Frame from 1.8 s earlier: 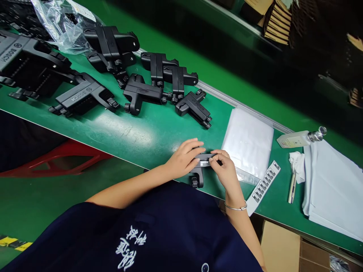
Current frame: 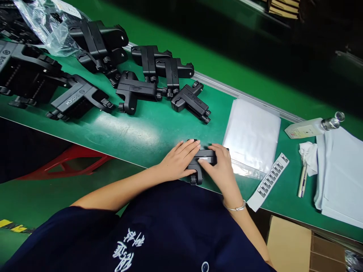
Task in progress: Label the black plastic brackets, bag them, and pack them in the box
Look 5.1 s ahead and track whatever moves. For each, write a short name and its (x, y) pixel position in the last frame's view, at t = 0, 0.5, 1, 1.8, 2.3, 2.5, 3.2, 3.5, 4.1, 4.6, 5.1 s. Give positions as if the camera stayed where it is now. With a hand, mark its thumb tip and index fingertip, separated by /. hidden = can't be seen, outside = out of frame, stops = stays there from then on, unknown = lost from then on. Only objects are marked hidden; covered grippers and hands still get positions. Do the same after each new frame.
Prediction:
black plastic bracket with label: (200, 159) (199, 159) (196, 157) (202, 158) (205, 161) (205, 163) (265, 149) (268, 153) (267, 154) (268, 157) (262, 156)
left hand: (194, 169)/(199, 148) (194, 170)/(200, 148) (187, 159)/(189, 136) (202, 143)/(218, 139) (206, 147)/(221, 143) (207, 150)/(222, 145) (243, 159)/(245, 139) (244, 159)/(246, 136) (246, 161)/(246, 138) (245, 163)/(247, 140) (238, 161)/(242, 140)
right hand: (204, 158)/(208, 148) (206, 155)/(205, 148) (205, 167)/(209, 153) (209, 180)/(207, 171) (208, 184)/(208, 176) (211, 182)/(214, 170) (243, 160)/(243, 144) (248, 165)/(243, 150) (248, 167)/(244, 148) (249, 171)/(242, 150) (243, 169)/(235, 151)

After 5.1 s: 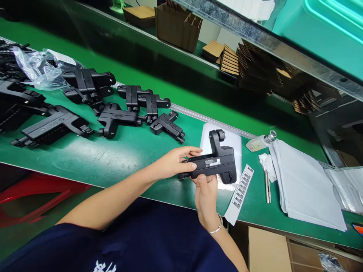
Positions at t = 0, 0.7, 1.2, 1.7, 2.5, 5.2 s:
black plastic bracket with label: (214, 162) (204, 156) (202, 159) (201, 162) (201, 167) outside
left hand: (197, 167)/(203, 152) (193, 170)/(198, 158) (191, 173)/(195, 160) (189, 168)/(196, 158) (188, 169)/(197, 162) outside
right hand: (200, 172)/(198, 161) (193, 172)/(195, 161) (194, 173)/(194, 162) (187, 180)/(189, 165) (184, 181)/(182, 169) unknown

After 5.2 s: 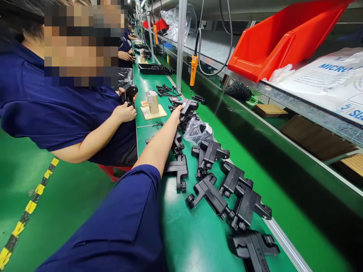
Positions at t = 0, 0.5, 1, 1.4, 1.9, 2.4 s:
black plastic bracket with label: (188, 108) (194, 95) (234, 225) (264, 221) hidden hidden
left hand: (184, 106)/(186, 107) (189, 99)/(190, 102) (223, 233)/(223, 214) (248, 234)/(238, 204) unknown

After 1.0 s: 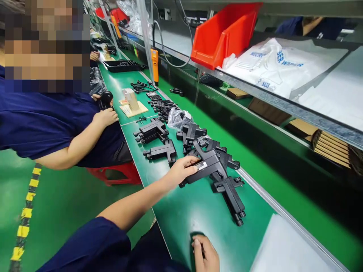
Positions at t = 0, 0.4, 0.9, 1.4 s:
black plastic bracket with label: (205, 165) (207, 143) outside hidden
left hand: (198, 169)/(200, 163) (195, 145)/(197, 142) unknown
right hand: (197, 241)/(191, 243) (195, 236)/(189, 241) (180, 235)/(180, 245) outside

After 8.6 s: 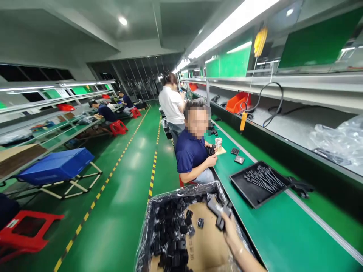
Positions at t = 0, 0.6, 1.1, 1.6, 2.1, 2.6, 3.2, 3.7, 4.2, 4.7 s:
black plastic bracket with label: (227, 205) outside outside hidden hidden hidden hidden hidden hidden hidden

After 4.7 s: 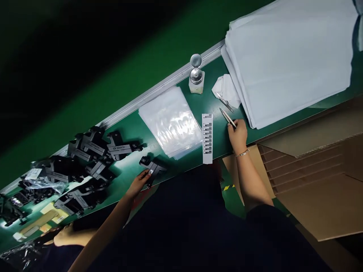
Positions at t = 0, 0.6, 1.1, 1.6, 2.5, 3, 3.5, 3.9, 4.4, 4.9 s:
utility knife: (229, 119) (227, 127) (223, 131) (226, 139) (222, 159) (235, 187) (244, 175) (235, 173) (223, 182) (218, 181)
white strip of labels: (208, 138) (208, 138) (208, 138) (208, 138) (208, 145) (224, 181) (213, 179) (215, 172) (210, 177) (207, 176)
right hand: (228, 125)/(231, 125) (222, 134)/(222, 131) (218, 138)/(218, 134) (223, 147)/(221, 146) (218, 165)/(216, 164) (231, 200)/(230, 196) (230, 189)/(230, 172) (220, 187)/(223, 172) (214, 197)/(216, 179) (211, 195)/(214, 178)

